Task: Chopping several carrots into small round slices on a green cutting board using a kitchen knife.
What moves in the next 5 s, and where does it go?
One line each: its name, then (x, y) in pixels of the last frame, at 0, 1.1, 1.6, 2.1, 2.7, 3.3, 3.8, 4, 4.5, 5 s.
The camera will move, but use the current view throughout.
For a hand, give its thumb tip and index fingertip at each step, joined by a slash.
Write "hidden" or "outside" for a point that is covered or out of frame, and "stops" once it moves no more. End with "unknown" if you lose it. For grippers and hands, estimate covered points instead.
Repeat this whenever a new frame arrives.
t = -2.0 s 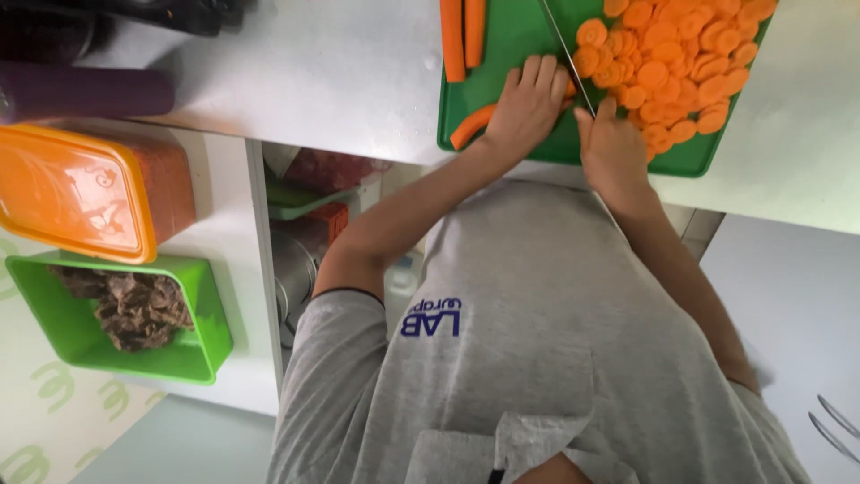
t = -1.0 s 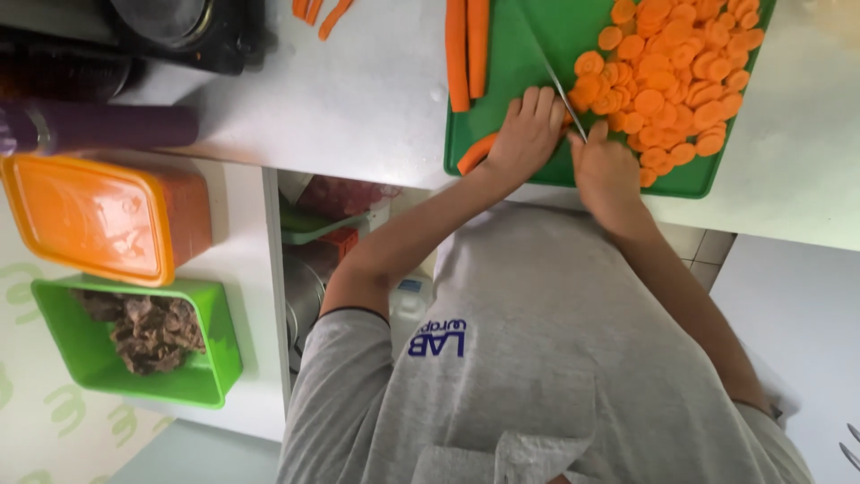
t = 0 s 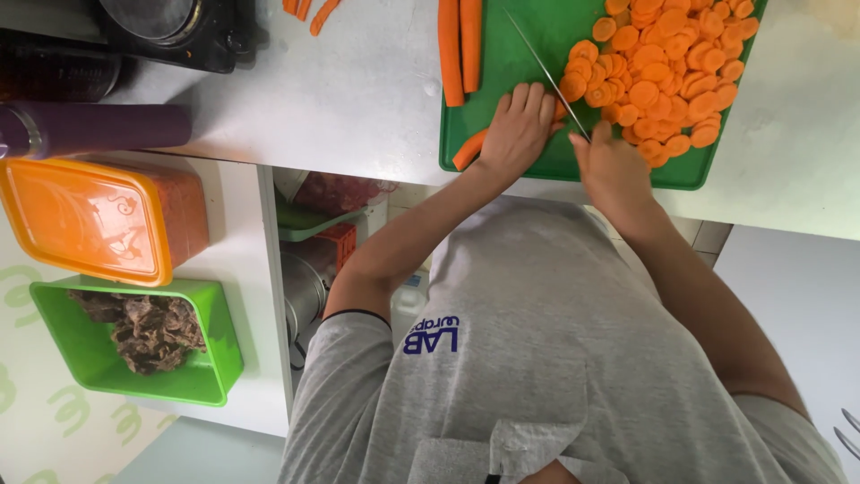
kitchen knife with black handle: (562, 98) (563, 98) (565, 111) (560, 94) (564, 101) (580, 101) (608, 58) (623, 70) (588, 109) (578, 97)
pair of peeled carrots: (511, 129) (511, 128) (511, 127) (510, 128) (512, 130) (513, 130) (517, 125) (524, 115) (523, 103) (522, 114)
left hand: (561, 123)/(545, 102) (559, 123)/(546, 103) (560, 117)/(542, 101) (557, 117)/(542, 96) (561, 118)/(541, 105) (556, 126)/(544, 101) (554, 120)/(548, 89) (562, 111)/(555, 78) (561, 97)/(558, 65) (555, 111)/(555, 77)
right hand: (573, 138)/(598, 143) (570, 133)/(596, 139) (577, 156)/(608, 162) (571, 133)/(595, 139) (575, 143)/(603, 151) (586, 141)/(615, 145) (606, 79)/(603, 105) (619, 94)/(615, 116) (592, 152)/(614, 160) (584, 136)/(612, 133)

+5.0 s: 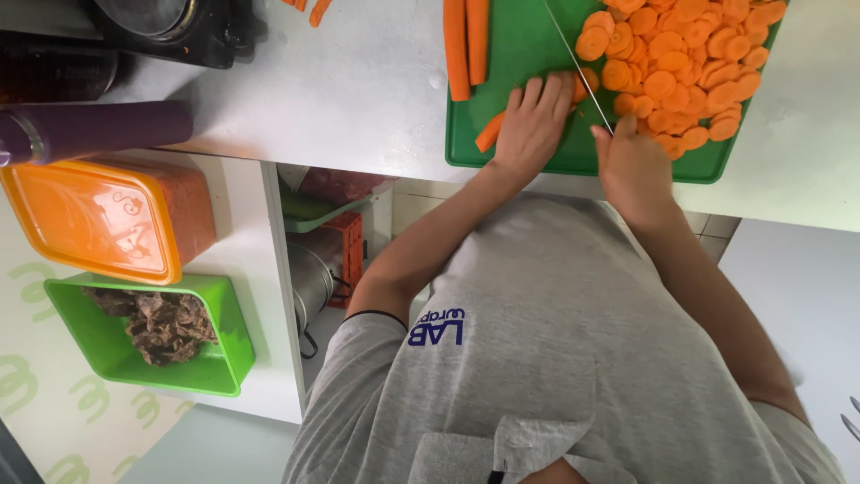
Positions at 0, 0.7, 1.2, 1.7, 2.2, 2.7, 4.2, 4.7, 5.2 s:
kitchen knife with black handle: (589, 89) (587, 101) (592, 75) (589, 94) (589, 97) (581, 93) (591, 98) (588, 110) (581, 81)
left hand: (565, 104)/(564, 68) (561, 108)/(565, 75) (568, 105)/(567, 71) (567, 103)/(566, 77) (574, 103)/(565, 74) (568, 102)/(562, 86) (567, 112)/(565, 93) (567, 113)/(564, 100) (562, 114)/(563, 92)
right hand: (594, 130)/(624, 126) (592, 145)/(625, 150) (597, 117)/(621, 123) (594, 139)/(621, 145) (595, 141)/(622, 144) (585, 127)/(614, 126) (596, 144)/(624, 144) (595, 156)/(624, 161) (591, 122)/(615, 129)

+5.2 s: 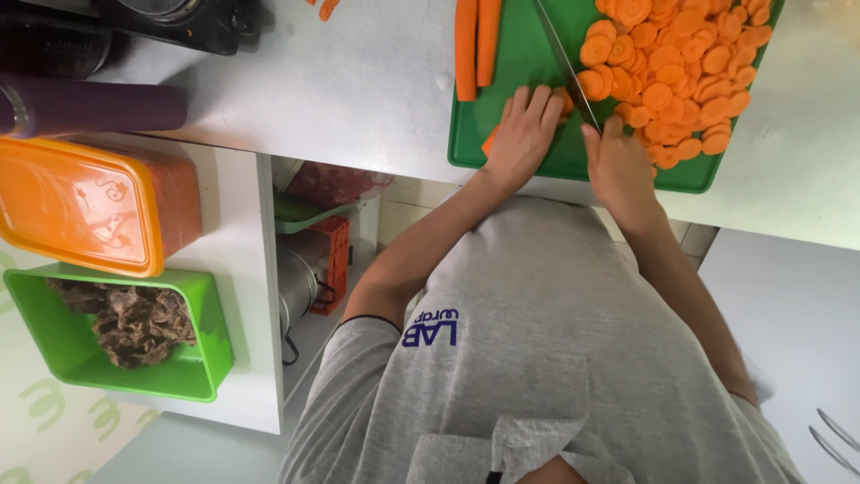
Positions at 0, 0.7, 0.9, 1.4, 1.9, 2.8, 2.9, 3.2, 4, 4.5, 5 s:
kitchen knife with black handle: (576, 89) (574, 89) (581, 108) (573, 99) (575, 114) (574, 114) (572, 106) (570, 94) (579, 111) (567, 106) (576, 123)
right hand: (584, 129)/(606, 136) (582, 127)/(604, 132) (589, 151)/(612, 159) (576, 135)/(600, 141) (580, 158)/(608, 162) (575, 152)/(599, 156) (572, 136)/(595, 142) (573, 127)/(595, 134) (577, 143)/(600, 149) (566, 138)/(590, 142) (576, 164)/(601, 167)

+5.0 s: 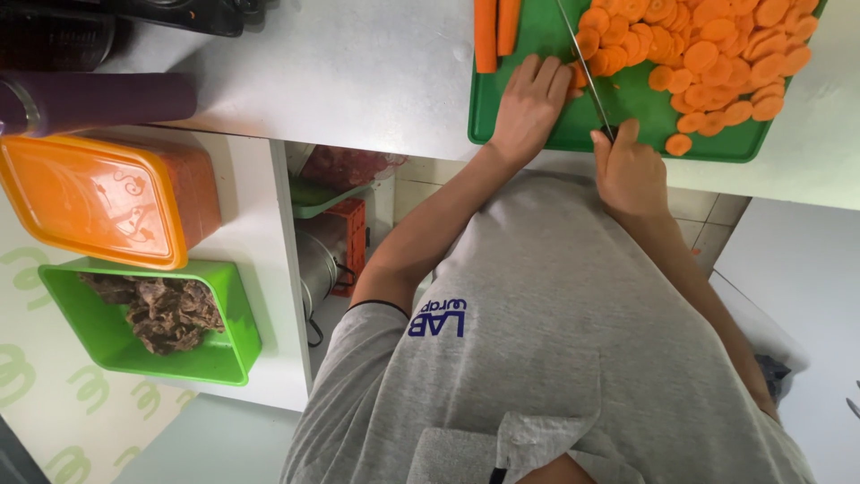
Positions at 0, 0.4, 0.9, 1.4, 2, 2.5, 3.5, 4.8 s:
kitchen knife with black handle: (594, 91) (590, 98) (586, 80) (631, 44) (712, 80) (622, 106) (605, 83) (614, 93)
pair of peeled carrots: (543, 94) (542, 97) (542, 99) (548, 94) (541, 95) (561, 82) (558, 69) (561, 70)
left hand: (577, 91)/(567, 78) (576, 90)/(566, 75) (574, 95)/(572, 75) (580, 97)/(572, 78) (572, 101)/(566, 70) (584, 85)/(591, 52) (571, 76)/(587, 40) (583, 74)/(587, 45)
right hand: (594, 137)/(622, 140) (594, 145)/(623, 149) (584, 117)/(610, 124) (622, 74)/(643, 87) (716, 106)/(688, 133) (623, 163)/(639, 162) (606, 127)/(628, 136) (620, 143)/(641, 157)

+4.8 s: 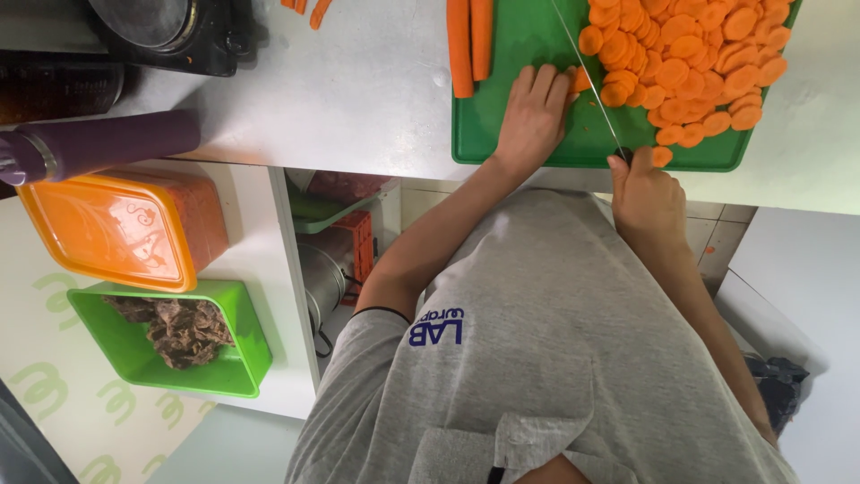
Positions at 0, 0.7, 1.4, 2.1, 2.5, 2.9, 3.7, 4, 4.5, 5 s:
kitchen knife with black handle: (603, 112) (601, 91) (593, 81) (584, 81) (589, 96) (590, 78) (590, 79) (584, 98) (582, 85) (586, 96)
left hand: (571, 96)/(573, 69) (573, 97)/(576, 70) (573, 97)/(576, 70) (571, 94)/(573, 71) (573, 94)/(568, 78) (573, 96)/(569, 84) (573, 108)/(567, 80) (554, 106)/(553, 87) (552, 104)/(556, 86) (555, 97)/(556, 83)
right hand: (612, 160)/(634, 172) (609, 139)/(631, 147) (599, 121)/(622, 130) (587, 115)/(613, 125) (594, 140)/(619, 149) (595, 114)/(617, 126) (599, 115)/(618, 126) (591, 141)/(614, 149) (583, 120)/(609, 128) (588, 136)/(613, 146)

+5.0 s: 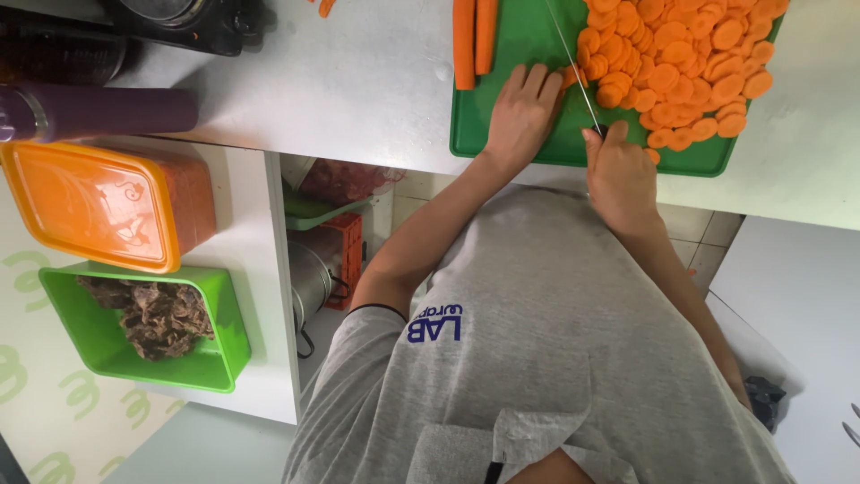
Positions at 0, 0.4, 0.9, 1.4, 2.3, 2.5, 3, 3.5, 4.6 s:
kitchen knife with black handle: (585, 94) (584, 77) (581, 68) (572, 94) (580, 76) (577, 92) (582, 70) (580, 93) (580, 80)
right hand: (585, 133)/(609, 145) (587, 114)/(607, 125) (583, 101)/(606, 112) (575, 132)/(603, 143) (583, 107)/(606, 117) (581, 130)/(606, 142) (587, 102)/(602, 113) (585, 130)/(607, 143) (579, 114)/(600, 124)

